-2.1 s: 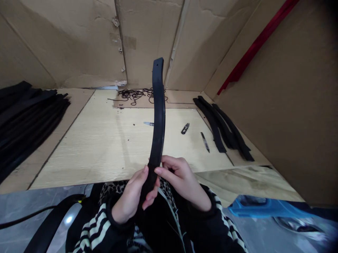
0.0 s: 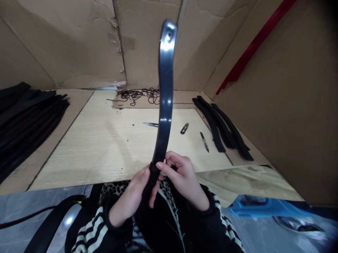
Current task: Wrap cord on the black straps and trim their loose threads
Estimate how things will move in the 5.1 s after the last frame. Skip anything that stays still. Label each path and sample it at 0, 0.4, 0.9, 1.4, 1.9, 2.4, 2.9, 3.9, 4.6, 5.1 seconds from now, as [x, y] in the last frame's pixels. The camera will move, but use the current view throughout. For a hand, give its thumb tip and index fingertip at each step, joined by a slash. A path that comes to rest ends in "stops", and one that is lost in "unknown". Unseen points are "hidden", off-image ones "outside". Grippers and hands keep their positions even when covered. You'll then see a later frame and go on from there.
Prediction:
long black strap: [163, 137] [160, 142] [170, 143] [164, 137] [163, 142] [172, 141] [169, 138] [174, 142] [171, 150] [172, 145]
left hand: [151, 165]/[159, 181] [149, 171]/[152, 197] [148, 165]/[156, 181] [147, 166]/[152, 195] [149, 170]/[156, 194] [153, 166]/[158, 180] [153, 164]/[159, 180] [151, 169]/[156, 194] [149, 172]/[157, 197] [152, 169]/[157, 191]
right hand: [154, 163]/[162, 170] [155, 172]/[152, 167] [152, 165]/[158, 165] [151, 172]/[153, 166] [156, 174]/[149, 162] [155, 160]/[161, 158] [156, 159]/[158, 156] [161, 170]/[153, 158] [159, 172]/[158, 160] [165, 156]/[167, 158]

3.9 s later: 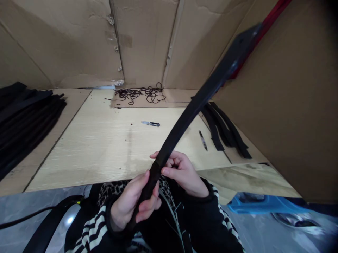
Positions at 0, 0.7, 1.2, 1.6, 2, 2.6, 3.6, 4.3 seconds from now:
long black strap: [172, 141] [168, 148] [170, 144] [170, 142] [179, 151] [183, 147] [182, 148] [185, 153]
thin black cord: hidden hidden [165, 163] [161, 160] [165, 170] [170, 173] [170, 174] [165, 166]
left hand: [149, 168]/[154, 193] [147, 171]/[155, 196] [149, 168]/[155, 190] [157, 174]/[152, 174] [158, 192]/[157, 202] [168, 193]/[161, 197] [166, 204]/[163, 207] [157, 179]/[151, 179]
right hand: [158, 169]/[150, 157] [157, 171]/[155, 159] [163, 155]/[165, 157] [160, 149]/[159, 151] [159, 154]/[162, 159] [164, 151]/[167, 157] [163, 153]/[166, 161] [163, 150]/[167, 156]

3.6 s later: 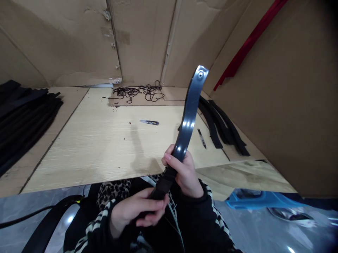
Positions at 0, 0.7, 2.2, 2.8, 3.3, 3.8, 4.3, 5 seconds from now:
long black strap: [181, 146] [185, 152] [184, 149] [192, 162] [186, 159] [191, 158] [185, 159] [185, 154]
thin black cord: [170, 173] [164, 165] [169, 171] [175, 181] [168, 178] [175, 184] [168, 179] [171, 170]
left hand: [165, 202]/[163, 205] [156, 178]/[150, 177] [160, 189]/[154, 188] [168, 216]/[159, 214] [159, 215]/[149, 220] [168, 228]/[157, 221] [156, 223]/[152, 224] [153, 191]/[150, 187]
right hand: [162, 152]/[166, 159] [162, 148]/[166, 154] [166, 151]/[169, 155] [172, 167]/[172, 166] [174, 156]/[175, 162] [173, 158]/[174, 164] [174, 152]/[175, 158] [173, 146]/[173, 152]

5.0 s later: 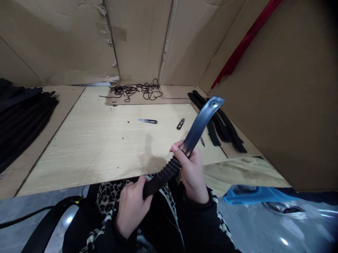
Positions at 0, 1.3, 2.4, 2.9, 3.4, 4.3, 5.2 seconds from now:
long black strap: [184, 153] [180, 148] [182, 151] [166, 159] [163, 158] [158, 168] [156, 170]
thin black cord: [171, 169] [161, 163] [164, 170] [162, 173] [160, 176] hidden hidden
left hand: [152, 190]/[150, 187] [152, 188]/[146, 187] [150, 207]/[143, 205] [142, 245]/[140, 231] [144, 242]/[141, 243] [137, 245]/[138, 248] [141, 215]/[141, 236]
right hand: [172, 145]/[173, 151] [169, 143]/[169, 146] [164, 147]/[165, 149] [165, 155]/[159, 153] [171, 158]/[154, 157] [158, 204]/[141, 196] [159, 195]/[143, 190]

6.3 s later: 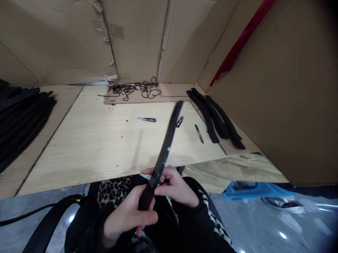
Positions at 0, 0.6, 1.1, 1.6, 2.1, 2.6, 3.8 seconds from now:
long black strap: [157, 172] [164, 167] [164, 166] [171, 162] [170, 165] [177, 161] [176, 162]
thin black cord: hidden hidden [159, 176] [167, 176] [166, 175] [172, 166] [178, 159]
left hand: [156, 209]/[152, 202] [155, 184]/[156, 217] [151, 182]/[157, 205] [156, 182]/[164, 196] [156, 187]/[162, 193] [161, 191]/[158, 177] [149, 191]/[145, 178]
right hand: [150, 191]/[143, 176] [152, 170]/[157, 173] [161, 155]/[161, 158] [162, 157]/[165, 162] [167, 154]/[169, 160] [176, 147]/[177, 153] [187, 144]/[185, 141]

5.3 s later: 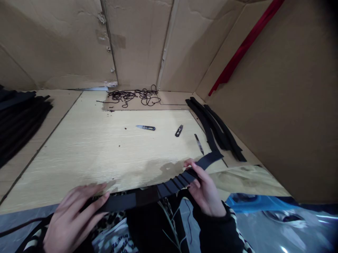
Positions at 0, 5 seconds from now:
long black strap: [156, 192] [164, 192]
thin black cord: [178, 183] [190, 177]
right hand: [190, 161]/[186, 165] [205, 167]/[196, 161]

